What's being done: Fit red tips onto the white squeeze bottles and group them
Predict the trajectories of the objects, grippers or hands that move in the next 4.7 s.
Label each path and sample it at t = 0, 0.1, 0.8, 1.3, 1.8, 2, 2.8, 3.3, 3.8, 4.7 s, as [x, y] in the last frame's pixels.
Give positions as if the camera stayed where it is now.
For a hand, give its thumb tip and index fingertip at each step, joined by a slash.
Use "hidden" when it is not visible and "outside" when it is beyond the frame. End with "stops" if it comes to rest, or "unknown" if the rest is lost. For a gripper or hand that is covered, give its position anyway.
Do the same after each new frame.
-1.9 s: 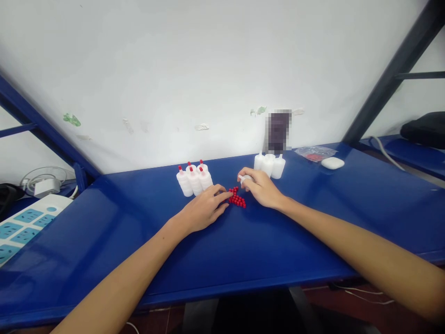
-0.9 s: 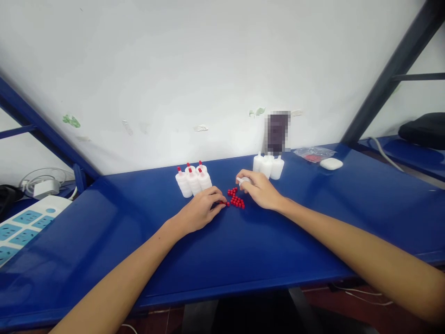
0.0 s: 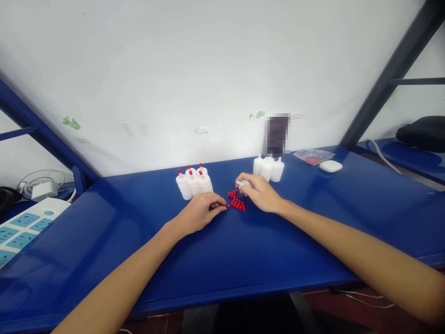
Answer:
white squeeze bottle: [244, 185] [244, 184] [242, 189] [239, 195] [240, 203] [242, 205] [210, 198] [197, 215] stops
red bottle tip: [227, 206] [228, 207] [227, 204] hidden hidden hidden [201, 194] [194, 209] stops
left hand: [226, 209]/[228, 207] [226, 208]/[228, 208] [223, 205]/[228, 205] [223, 203]/[228, 201] [228, 207]/[235, 203] [230, 208]/[237, 204] [205, 199]/[207, 200] [202, 198]/[206, 192] [228, 202]/[229, 202] [228, 207]/[232, 206]
right hand: [242, 186]/[238, 189] [242, 187]/[237, 189] [240, 191]/[236, 194] [238, 198]/[233, 198] [229, 207]/[239, 209] [229, 206]/[243, 211] [229, 193]/[234, 194] [244, 173]/[243, 183] [239, 180]/[237, 178] [229, 205]/[237, 217]

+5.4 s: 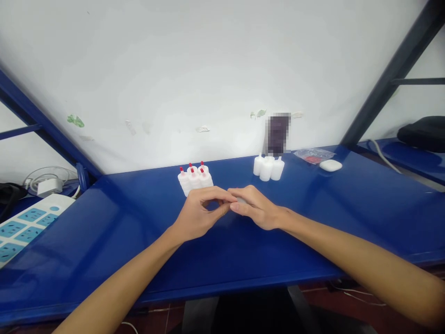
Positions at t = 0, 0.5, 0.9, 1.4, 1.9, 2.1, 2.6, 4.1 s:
white squeeze bottle: [199, 211] [199, 211] [198, 210] [240, 207] [245, 214] hidden hidden [193, 204]
red bottle tip: [196, 205] [196, 205] [194, 201] hidden hidden hidden hidden [191, 196]
left hand: [232, 206]/[238, 203] [197, 193]/[198, 189] [195, 202]/[199, 203] [226, 196]/[226, 197] [235, 209]/[236, 205] [237, 210]/[238, 207] [232, 207]/[235, 205] [231, 207]/[230, 203]
right hand: [228, 203]/[233, 212] [233, 191]/[234, 198] [235, 191]/[234, 199] [230, 194]/[235, 216] [229, 207]/[242, 222] [232, 211]/[247, 224] [232, 206]/[235, 219] [242, 184]/[239, 187]

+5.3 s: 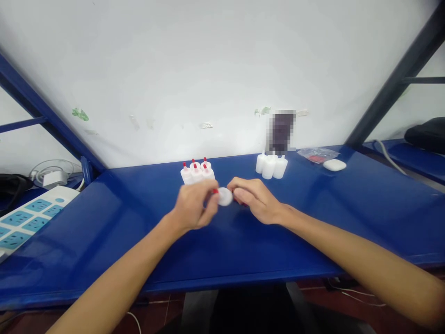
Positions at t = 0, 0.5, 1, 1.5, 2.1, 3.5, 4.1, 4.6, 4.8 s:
white squeeze bottle: [224, 196] [195, 201] [188, 195] [185, 192] [185, 192] [187, 193] [187, 191] stops
white squeeze bottle: [280, 167] [280, 167] [280, 167] [280, 167] [280, 167] [279, 167] [277, 174] [271, 186] [259, 182]
red bottle tip: [216, 191] [191, 186] [187, 184] [182, 183] [182, 183] hidden [182, 176] stops
left hand: [215, 195]/[218, 191] [194, 187]/[187, 191] [186, 180]/[181, 183] [230, 203]/[237, 191] [231, 204]/[234, 199] [187, 174]/[172, 184] [191, 198]/[186, 180] [194, 204]/[190, 191] [193, 203]/[190, 192]
right hand: [234, 191]/[233, 200] [245, 176]/[245, 185] [243, 186]/[238, 181] [237, 187]/[238, 190] [229, 204]/[236, 209] [284, 150]/[282, 146] [276, 162]/[277, 166] [262, 187]/[265, 185] [250, 184]/[251, 186]

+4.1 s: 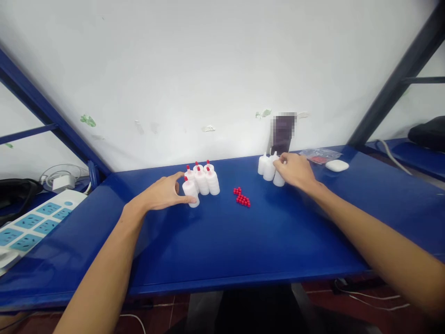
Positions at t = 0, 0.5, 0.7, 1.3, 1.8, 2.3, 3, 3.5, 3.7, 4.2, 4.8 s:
white squeeze bottle: [280, 175] [274, 187] [262, 183] [253, 182] [247, 189] [252, 186] [249, 191] [251, 193] [252, 191] [248, 200] [230, 200]
red bottle tip: hidden hidden hidden hidden hidden hidden [235, 197] [236, 196] [233, 194] [230, 196] [226, 198]
left hand: [195, 200]/[190, 182] [198, 206]/[194, 193] [197, 205]/[194, 194] [181, 187]/[176, 189] [243, 219]/[230, 227] [235, 202]/[233, 203] [236, 200]/[241, 196] [235, 201]/[242, 194] [236, 198]/[237, 195] [240, 203]/[241, 204] [228, 201]/[230, 201]
right hand: [278, 163]/[279, 167] [265, 188]/[268, 186] [253, 185]/[253, 187] [247, 185]/[242, 181] [243, 190]/[238, 188] [243, 190]/[242, 190] [237, 198]/[235, 200] [237, 200]/[237, 202] [238, 196]/[241, 199] [234, 204]/[244, 205] [245, 180]/[253, 195]

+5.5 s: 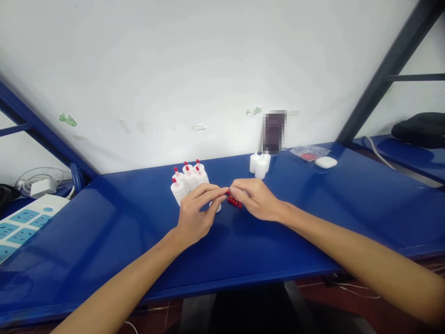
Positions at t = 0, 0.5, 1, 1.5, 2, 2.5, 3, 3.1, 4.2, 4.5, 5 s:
white squeeze bottle: [216, 206] [216, 206] [216, 205] [215, 204] [215, 203] [217, 194] [215, 195] [215, 194] [203, 202] stops
white squeeze bottle: hidden hidden hidden hidden [257, 176] [248, 173] [239, 184] [237, 184] [238, 179] [240, 188] [241, 186]
red bottle tip: hidden hidden hidden hidden [209, 193] hidden hidden hidden [198, 192] stops
left hand: [222, 198]/[229, 192] [232, 207]/[230, 205] [230, 209]/[239, 205] [230, 208]/[238, 204] [215, 192]/[209, 198] [217, 200]/[219, 202] [224, 201]/[226, 198] [222, 201]/[225, 196] [226, 208]/[233, 199] [225, 207]/[234, 193] [226, 205]/[231, 198]
right hand: [230, 190]/[236, 200] [225, 209]/[237, 214] [231, 207]/[243, 214] [231, 207]/[240, 214] [235, 177]/[245, 180] [241, 177]/[239, 173] [236, 186]/[228, 187] [235, 187]/[225, 184] [229, 186]/[227, 187] [227, 199]/[227, 199] [227, 201]/[225, 193]

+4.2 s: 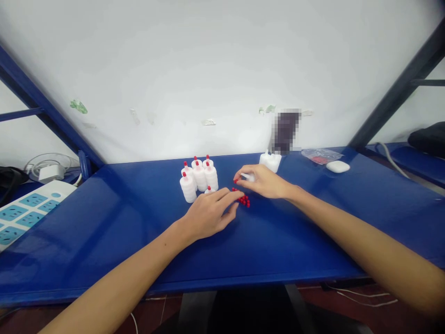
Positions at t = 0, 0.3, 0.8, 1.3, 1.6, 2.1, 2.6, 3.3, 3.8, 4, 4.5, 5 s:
white squeeze bottle: [248, 177] [252, 186] [252, 185] [253, 181] [247, 195] [226, 189] [206, 183] hidden hidden hidden [196, 180] [204, 175]
red bottle tip: hidden hidden hidden [231, 190] [234, 193] [222, 183] [211, 175] hidden hidden hidden [200, 171] hidden
left hand: [236, 205]/[243, 197] [235, 204]/[245, 190] [236, 203]/[242, 196] [232, 193]/[237, 190] [235, 196]/[235, 194] [241, 206]/[247, 204] [210, 178]/[213, 175] [227, 188]/[226, 185] [241, 202]/[240, 205] [241, 205]/[243, 205] [204, 174]/[203, 171] [211, 178]/[205, 182]
right hand: [238, 183]/[236, 185] [238, 197]/[237, 197] [237, 199]/[235, 190] [239, 190]/[235, 191] [241, 200]/[243, 205] [235, 205]/[254, 210] [243, 176]/[257, 190] [241, 180]/[243, 193] [231, 204]/[239, 214] [233, 207]/[252, 214] [238, 181]/[239, 186] [233, 185]/[234, 188]

